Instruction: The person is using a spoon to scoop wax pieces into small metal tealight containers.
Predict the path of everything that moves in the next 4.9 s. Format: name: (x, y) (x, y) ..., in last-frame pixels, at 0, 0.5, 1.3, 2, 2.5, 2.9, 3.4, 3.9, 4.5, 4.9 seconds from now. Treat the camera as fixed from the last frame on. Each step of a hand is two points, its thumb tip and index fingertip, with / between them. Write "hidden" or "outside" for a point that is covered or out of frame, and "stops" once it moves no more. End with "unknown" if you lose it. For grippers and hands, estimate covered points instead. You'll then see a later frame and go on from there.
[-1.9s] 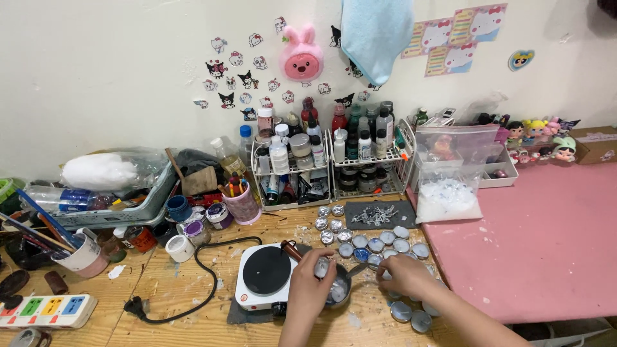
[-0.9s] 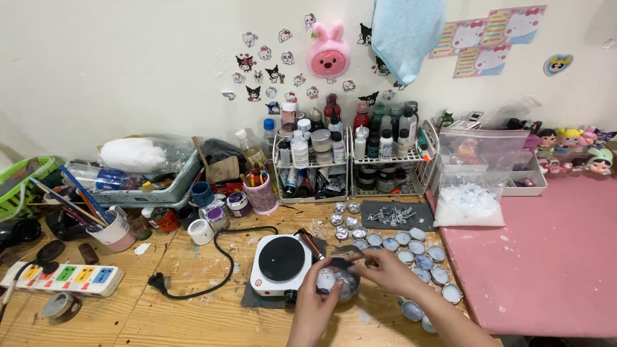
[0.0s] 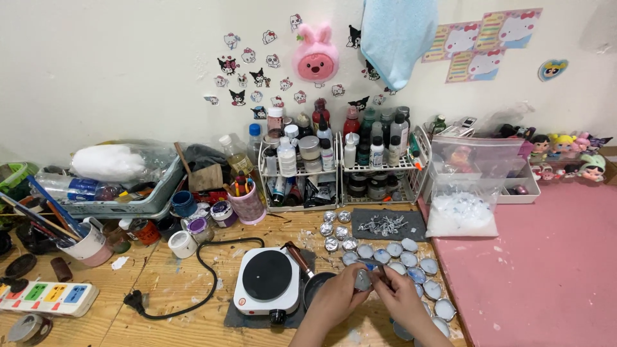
metal spoon: (382, 273) (394, 267) (360, 315) (409, 290) (434, 287) (428, 289) (395, 305) (397, 305) (400, 298) (415, 285)
metal tealight cup: (362, 280) (353, 275) (358, 280) (348, 275) (344, 274) (345, 276) (348, 275) (352, 271) (355, 270) (353, 275)
left hand: (369, 292)/(363, 267) (369, 282)/(356, 264) (366, 300)/(357, 268) (364, 282)/(350, 264) (360, 273)/(344, 262) (360, 274)/(346, 266) (360, 278)/(349, 262) (345, 265)/(359, 254) (346, 265)/(362, 257) (344, 262)/(363, 265)
right hand: (373, 281)/(370, 278) (382, 280)/(379, 279) (369, 304)/(360, 283) (395, 286)/(381, 281) (425, 272)/(398, 273) (416, 276)/(392, 276) (376, 290)/(372, 283) (377, 284)/(375, 278) (376, 278)/(372, 273) (382, 275)/(372, 273)

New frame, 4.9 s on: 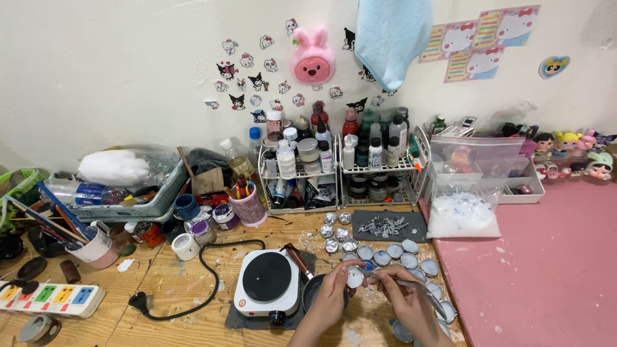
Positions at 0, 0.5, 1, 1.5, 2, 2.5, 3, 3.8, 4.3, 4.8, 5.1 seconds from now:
metal spoon: (416, 287) (415, 284) (413, 285) (412, 284) (410, 281) (404, 283) (419, 304) (400, 308) (396, 308) (409, 303) (374, 307)
metal tealight cup: (354, 278) (352, 280) (350, 282) (345, 280) (344, 280) (343, 277) (354, 270) (363, 280) (365, 281) (337, 257) (318, 248)
pale wax disc: hidden hidden hidden hidden hidden hidden hidden hidden hidden (371, 272) (329, 300)
left hand: (344, 264)/(364, 267) (344, 265)/(366, 271) (341, 264)/(364, 271) (338, 265)/(364, 274) (337, 261)/(371, 274) (332, 256)/(369, 269) (363, 284)/(358, 255) (362, 291)/(364, 264) (363, 290)/(367, 267) (341, 268)/(339, 242) (313, 247)/(325, 233)
right hand: (383, 277)/(373, 275) (390, 274)/(380, 280) (392, 276)/(379, 278) (392, 276)/(381, 278) (393, 276)/(379, 279) (390, 275)/(378, 277) (409, 268)/(390, 266) (375, 289)/(389, 290) (375, 289)/(391, 295) (387, 274)/(396, 285) (354, 288)/(366, 294)

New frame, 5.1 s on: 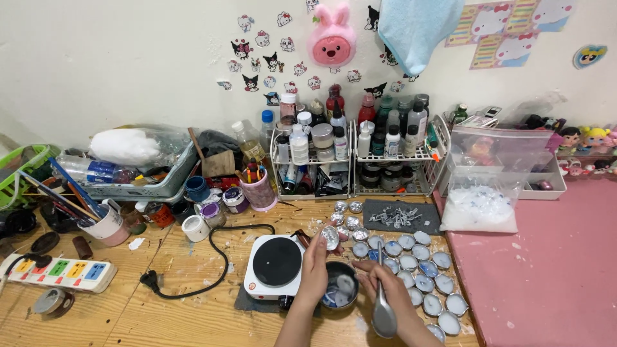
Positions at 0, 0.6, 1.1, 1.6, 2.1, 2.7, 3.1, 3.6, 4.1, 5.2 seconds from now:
metal spoon: (382, 299) (405, 294) (414, 298) (425, 275) (365, 246) (434, 265) (409, 278) (410, 278) (426, 285) (412, 298)
metal tealight cup: (329, 238) (373, 269) (376, 272) (385, 258) (349, 227) stops
metal tealight cup with bluish wax: (390, 267) (390, 267) (390, 267) (390, 267) (390, 267) (390, 267) (391, 269) (391, 267) (376, 265) (364, 257)
left hand: (322, 238)/(335, 223) (367, 269)/(370, 251) (372, 273)/(374, 261) (415, 335)/(402, 334) (410, 336)/(397, 333) (402, 333)/(388, 333) (394, 312)/(383, 309) (389, 287)/(378, 268) (362, 263)/(380, 256) (353, 255)/(368, 248)
right hand: (362, 279)/(374, 287) (380, 271)/(398, 279) (388, 270)/(408, 284) (394, 254)/(414, 261) (348, 237)/(360, 233) (410, 254)/(427, 252) (387, 281)/(402, 263) (389, 281)/(396, 258) (408, 265)/(415, 269) (388, 279)/(383, 263)

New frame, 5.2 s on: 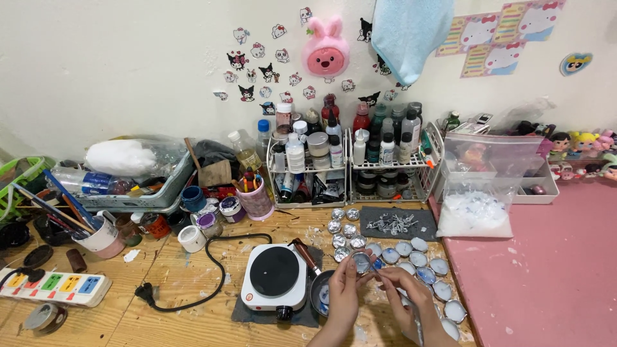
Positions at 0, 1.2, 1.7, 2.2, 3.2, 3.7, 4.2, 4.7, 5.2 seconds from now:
metal spoon: (409, 304) (426, 284) (414, 303) (405, 299) (398, 305) (415, 284) (415, 276) (410, 283) (399, 289)
metal tealight cup with bluish wax: (361, 263) (362, 271) (362, 266) (357, 266) (357, 264) (357, 267) (358, 266) (354, 263) (348, 268)
left hand: (350, 262)/(365, 254) (352, 265)/(370, 262) (355, 265)/(365, 254) (349, 263)/(358, 251) (352, 265)/(358, 250) (350, 264)/(362, 257) (352, 261)/(364, 255) (348, 262)/(352, 246) (338, 259)/(354, 259)
right hand: (385, 285)/(380, 269) (397, 273)/(388, 277) (385, 280)/(383, 275) (383, 288)/(378, 272) (380, 292)/(376, 281) (394, 275)/(386, 277) (399, 264)/(391, 271) (397, 269)/(390, 274) (386, 279)/(380, 282)

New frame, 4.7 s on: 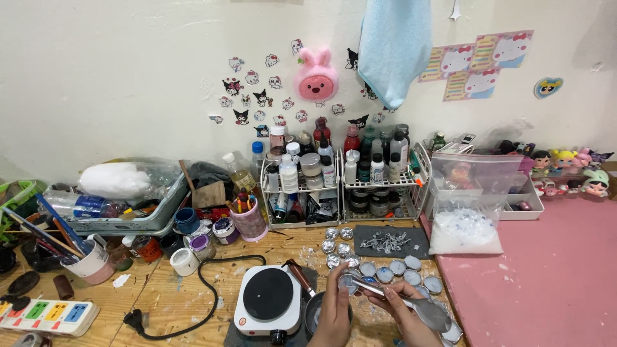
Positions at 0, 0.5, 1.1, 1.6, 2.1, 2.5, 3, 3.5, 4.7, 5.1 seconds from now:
metal spoon: (405, 303) (394, 309) (398, 308) (399, 310) (400, 311) (416, 304) outside outside (386, 311) (395, 297)
metal tealight cup with bluish wax: (348, 283) (342, 288) (342, 291) (343, 293) (347, 292) (327, 277) (332, 276) (332, 276) (358, 294) (366, 287)
left hand: (342, 283)/(346, 266) (332, 279)/(348, 279) (331, 279)/(348, 286) (335, 280)/(350, 290) (340, 282)/(352, 283) (321, 269)/(331, 274) (326, 268)/(336, 268) (327, 270)/(335, 268) (353, 287)/(361, 285) (356, 286)/(366, 279)
right hand: (391, 288)/(385, 294) (380, 299)/(376, 302) (381, 299)/(376, 303) (381, 300)/(377, 304) (386, 301)/(382, 305) (399, 286)/(388, 290) outside outside (368, 295)/(365, 285) (377, 285)/(371, 277)

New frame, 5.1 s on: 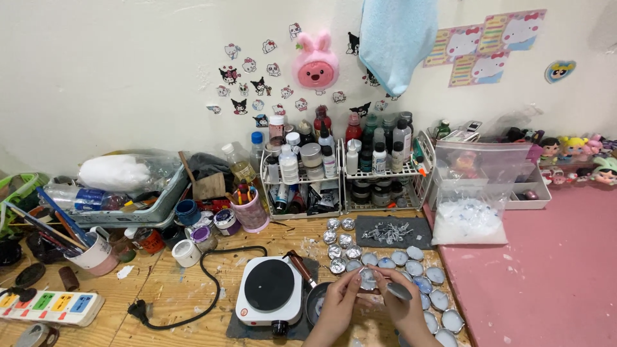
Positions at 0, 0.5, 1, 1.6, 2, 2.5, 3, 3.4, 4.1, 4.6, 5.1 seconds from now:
metal spoon: (396, 289) (436, 286) (391, 303) (381, 314) (391, 307) (389, 307) (387, 310) (392, 304) stops
metal tealight cup with bluish wax: (367, 279) (347, 271) (343, 272) (336, 278) (336, 281) (339, 279) (337, 282) (339, 284) (337, 291) (340, 290) (338, 296)
left hand: (356, 278)/(367, 271) (332, 266)/(349, 260) (329, 267)/(347, 262) (325, 274)/(342, 271) (325, 274)/(344, 276) (325, 270)/(347, 277) (326, 274)/(344, 274) (327, 271)/(349, 281) (328, 274)/(349, 294) (328, 277)/(348, 282) (333, 278)/(350, 299)
right hand: (378, 277)/(372, 269) (439, 269)/(408, 266) (378, 295)/(370, 284) (369, 303)/(361, 292) (375, 291)/(365, 288) (375, 292)/(365, 289) (374, 299)/(366, 291) (378, 292)/(367, 292) (383, 294)/(370, 295) stops

